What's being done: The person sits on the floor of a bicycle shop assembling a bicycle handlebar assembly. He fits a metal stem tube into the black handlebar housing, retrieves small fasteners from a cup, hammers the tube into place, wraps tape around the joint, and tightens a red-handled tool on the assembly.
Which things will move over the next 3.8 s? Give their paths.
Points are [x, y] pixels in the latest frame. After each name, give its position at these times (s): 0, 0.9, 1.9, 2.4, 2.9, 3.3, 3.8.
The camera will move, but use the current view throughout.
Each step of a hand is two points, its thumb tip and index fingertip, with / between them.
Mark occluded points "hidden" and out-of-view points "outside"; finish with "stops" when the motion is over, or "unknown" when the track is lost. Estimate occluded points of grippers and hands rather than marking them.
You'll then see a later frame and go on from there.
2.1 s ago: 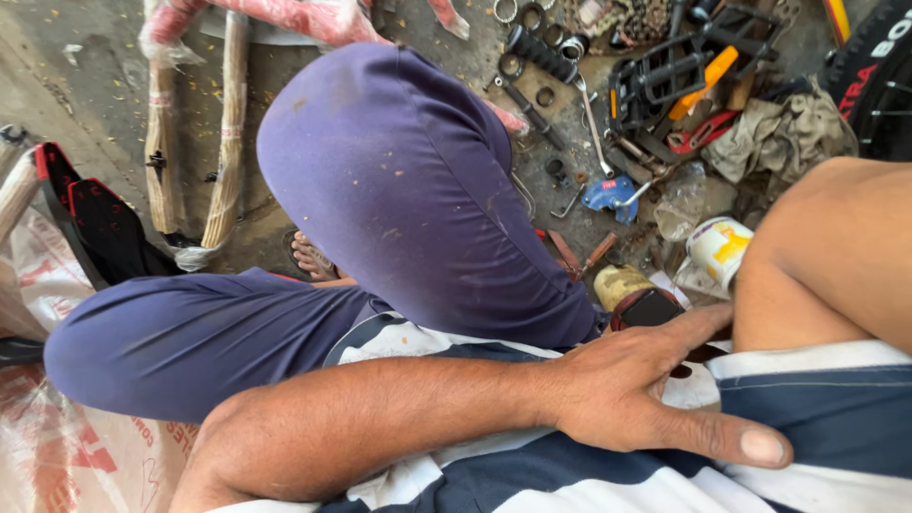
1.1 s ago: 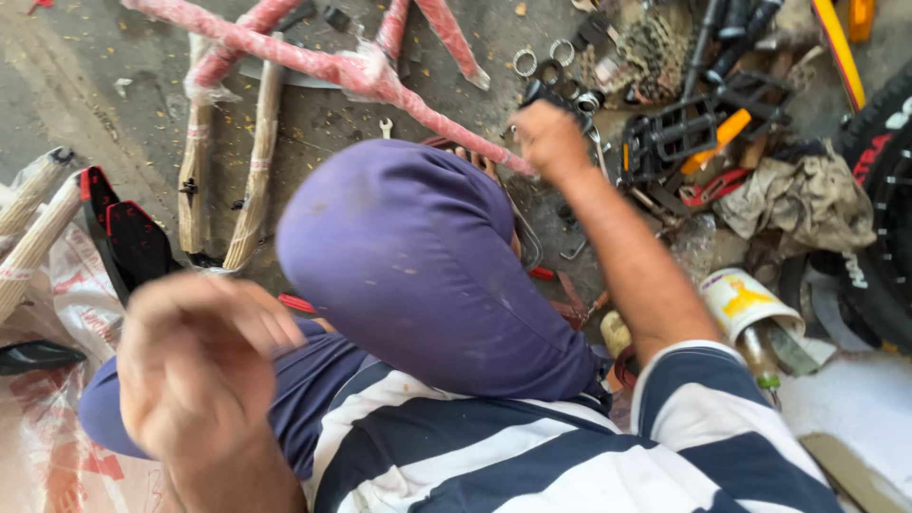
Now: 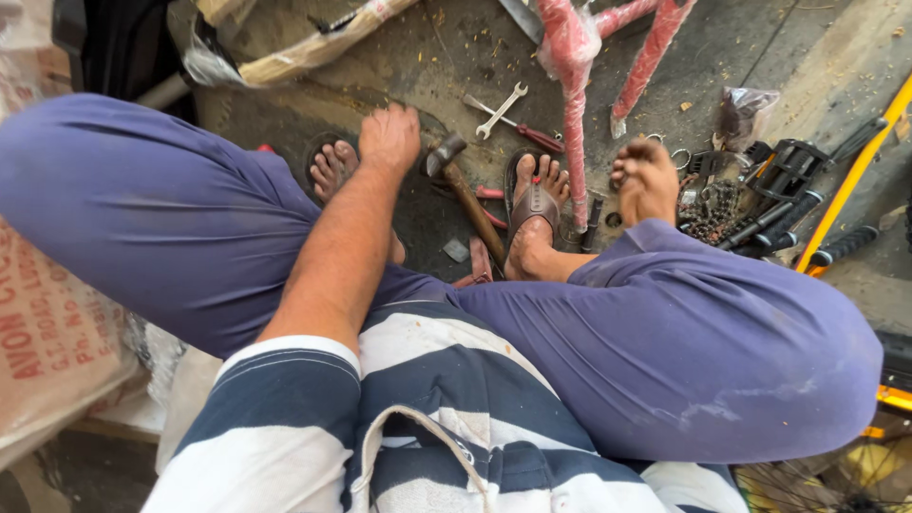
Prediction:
left hand: [417, 106]/[411, 104] [399, 149]/[391, 125] [418, 111]/[422, 105] [401, 142]/[397, 137] [448, 194]/[443, 174] [479, 248]/[473, 229] [571, 292]/[564, 273]
right hand: [594, 135]/[599, 116] [555, 145]/[542, 123] [577, 136]/[589, 118] [605, 251]/[618, 242] [570, 324]/[582, 313] [551, 339]/[567, 329] [545, 379]/[559, 369]

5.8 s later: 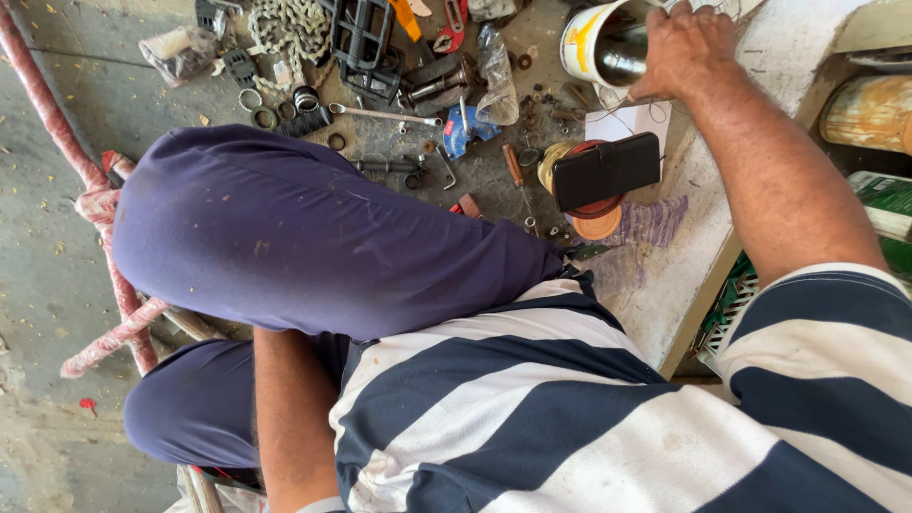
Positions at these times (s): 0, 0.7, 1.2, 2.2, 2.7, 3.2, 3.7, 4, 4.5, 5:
white and yellow plastic cup: [601, 43] [601, 43] [601, 43] [601, 43] [601, 43] [601, 43] [623, 50] [596, 12] [140, 401] [81, 473]
oil bottle with green nozzle: hidden [725, 80] [678, 144] [701, 154] [761, 140] hidden hidden hidden hidden hidden
flat grey-green sharpening stone: hidden [741, 65] [690, 121] [715, 127] [729, 144] stops
yellow and red glue tube: hidden [623, 67] [623, 67] [623, 67] [623, 67] [623, 67] [627, 75] [600, 41] [241, 416] [425, 258]
left hand: [273, 193]/[275, 193] [287, 207]/[290, 208] [320, 209]/[321, 210] [338, 194]/[338, 198] [340, 199]/[342, 203] [325, 212]/[329, 216] [193, 257]/[205, 251] [51, 398]/[64, 380] [199, 496]/[183, 419] [240, 470]/[253, 406]

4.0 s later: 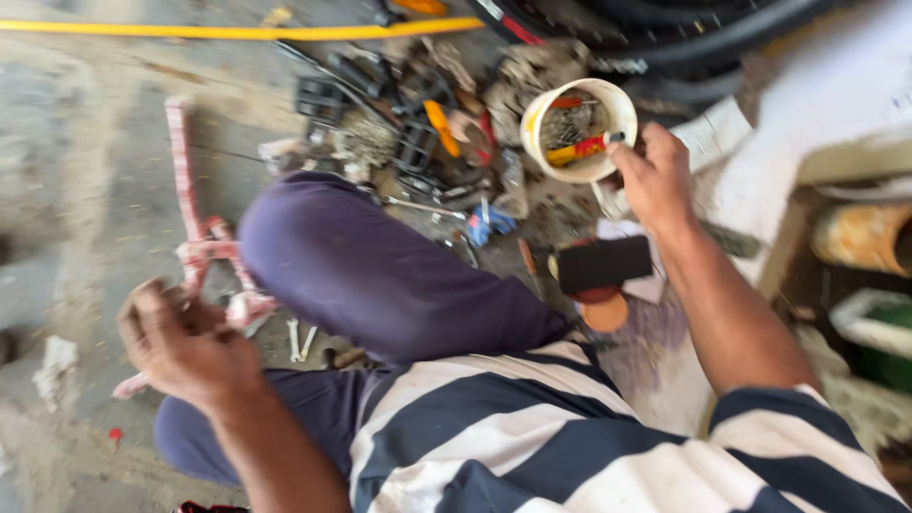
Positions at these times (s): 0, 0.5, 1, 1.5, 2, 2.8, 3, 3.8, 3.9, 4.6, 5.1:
white and yellow plastic cup: [579, 130] [183, 344] [103, 431] [287, 307] [279, 254] [298, 285] [306, 280] [303, 285] [305, 282] [302, 287] [302, 280]
yellow and red glue tube: [581, 148] [255, 372] [424, 280] [540, 217] hidden hidden hidden hidden hidden hidden hidden
left hand: [147, 298]/[157, 293] [214, 388]/[222, 327] [238, 436]/[263, 386] [213, 377]/[251, 318] [107, 442]/[132, 353] [147, 465]/[163, 390] [161, 451]/[188, 377] [166, 444]/[182, 384] [164, 445]/[181, 383] [161, 458]/[186, 386] [175, 444]/[166, 409]
right hand: [609, 143]/[611, 145] [300, 427]/[288, 353] [239, 371]/[241, 356] [533, 286]/[549, 262] [484, 323]/[487, 302] [228, 459]/[193, 469] [192, 461]/[159, 451] [235, 463]/[192, 458] [231, 463]/[186, 462] [199, 413]/[169, 400] [152, 462]/[138, 468]

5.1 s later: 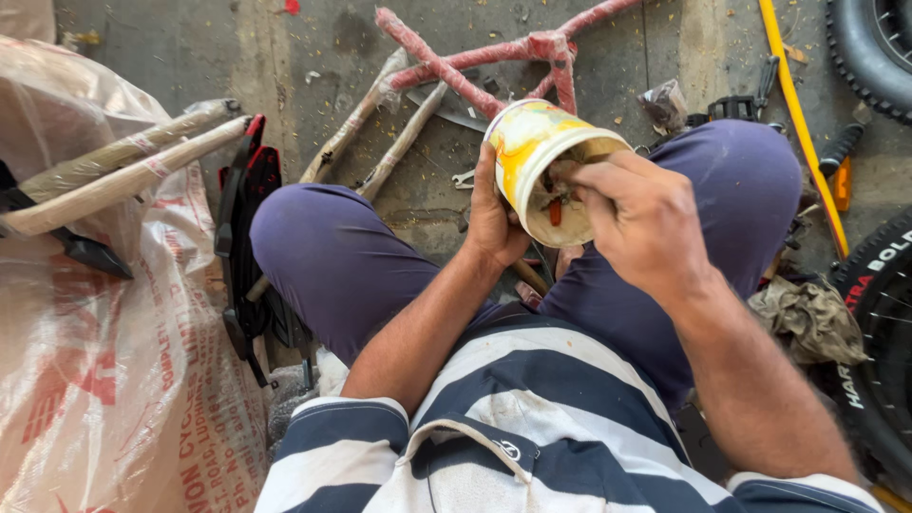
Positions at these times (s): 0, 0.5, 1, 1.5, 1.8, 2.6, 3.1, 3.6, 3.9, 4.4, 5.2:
white and yellow plastic cup: [553, 168] [558, 173] [556, 175] [562, 185] [557, 181] [551, 174] [548, 180] [560, 191] [561, 201] [654, 290] [765, 395]
small dark bolts: hidden [607, 224] [634, 229] [664, 236] [642, 225] [598, 203] [672, 169] [609, 155] [603, 158] hidden hidden
left hand: [480, 151]/[549, 143] [474, 149]/[539, 137] [485, 151]/[543, 154] [479, 156]/[549, 145] [486, 164]/[537, 150] [478, 151]/[541, 151] [477, 157]/[540, 155] [438, 151]/[472, 161] [552, 187]/[559, 159] [491, 166]/[493, 152] [548, 173]/[537, 165]
right hand: [590, 187]/[578, 175] [603, 226]/[607, 205] [553, 199]/[554, 188] [641, 246]/[631, 228] [530, 205]/[534, 174] [611, 209]/[602, 199] [638, 182]/[641, 179] [581, 156]/[609, 173] [581, 164]/[608, 181] unknown

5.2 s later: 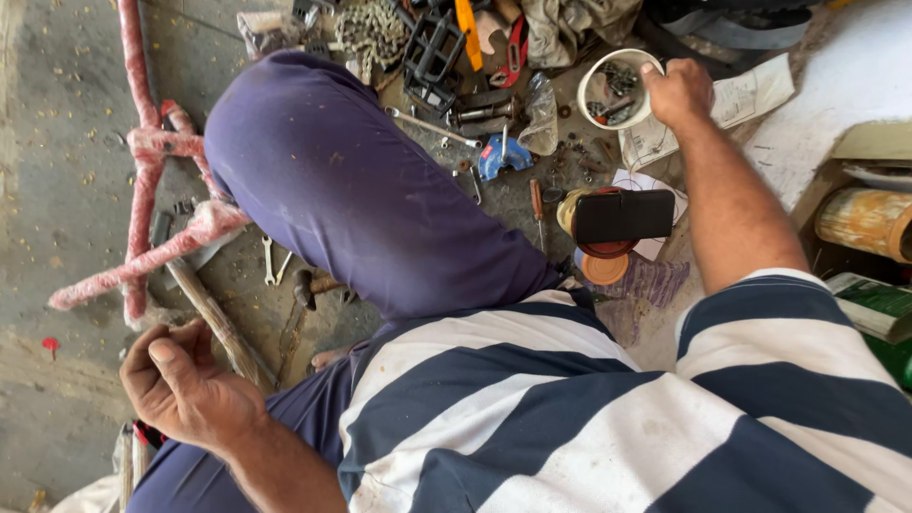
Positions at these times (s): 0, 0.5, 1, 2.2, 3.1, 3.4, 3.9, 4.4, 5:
white and yellow plastic cup: [618, 90] [603, 73] [603, 73] [603, 73] [603, 73] hidden hidden hidden hidden
small dark bolts: hidden hidden [489, 133] hidden [17, 265] [145, 470] [160, 413] [167, 392] [195, 352]
left hand: [154, 351]/[158, 338] [182, 326]/[181, 314] [380, 246]/[352, 220] [39, 348]/[38, 335] [136, 464]/[99, 463] [149, 488]/[108, 497] [150, 444]/[128, 447] [171, 410]/[147, 414] [119, 387]/[122, 366]
right hand: [633, 55]/[656, 73] outside/[652, 23] [541, 60]/[450, 102] [114, 49]/[94, 26] [66, 248]/[22, 261] [164, 438]/[124, 430] [180, 377]/[169, 379] [167, 366]/[168, 366] [161, 316]/[165, 322]

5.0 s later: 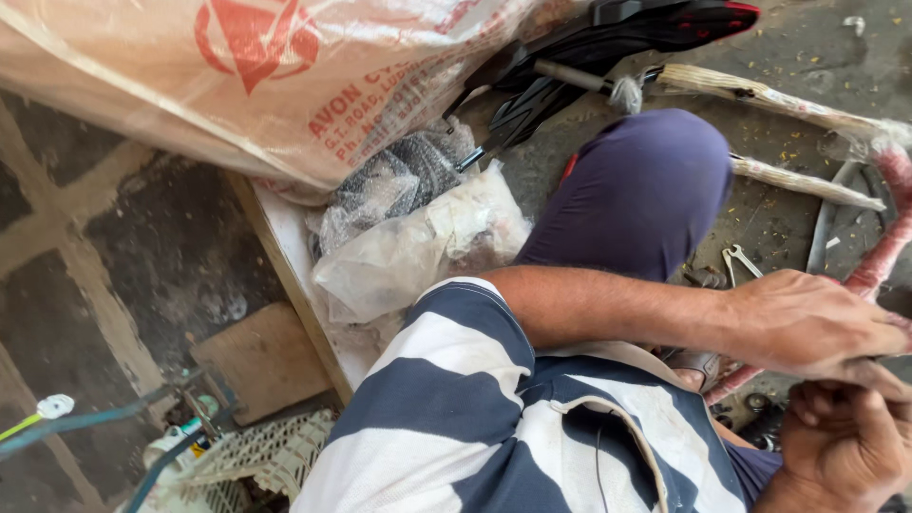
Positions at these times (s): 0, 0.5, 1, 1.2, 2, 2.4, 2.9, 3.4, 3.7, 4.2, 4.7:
small dark bolts: [809, 369] [793, 360] [717, 348] [705, 346] [779, 345] hidden hidden hidden hidden hidden hidden
black plastic mudguard with red tip: [606, 26] [606, 26] outside [623, 2] outside [796, 152] [802, 229] [815, 255] [816, 243] [865, 203] outside
left hand: [901, 394]/[893, 353] [471, 71]/[462, 77] [517, 48]/[506, 2] [551, 32]/outside [537, 45]/outside [877, 106]/outside outside outside outside outside outside
right hand: [870, 394]/[863, 392] [793, 383]/[808, 391] [720, 361]/[738, 358] [696, 357]/[719, 340] [763, 348]/[769, 335] outside outside outside outside outside outside

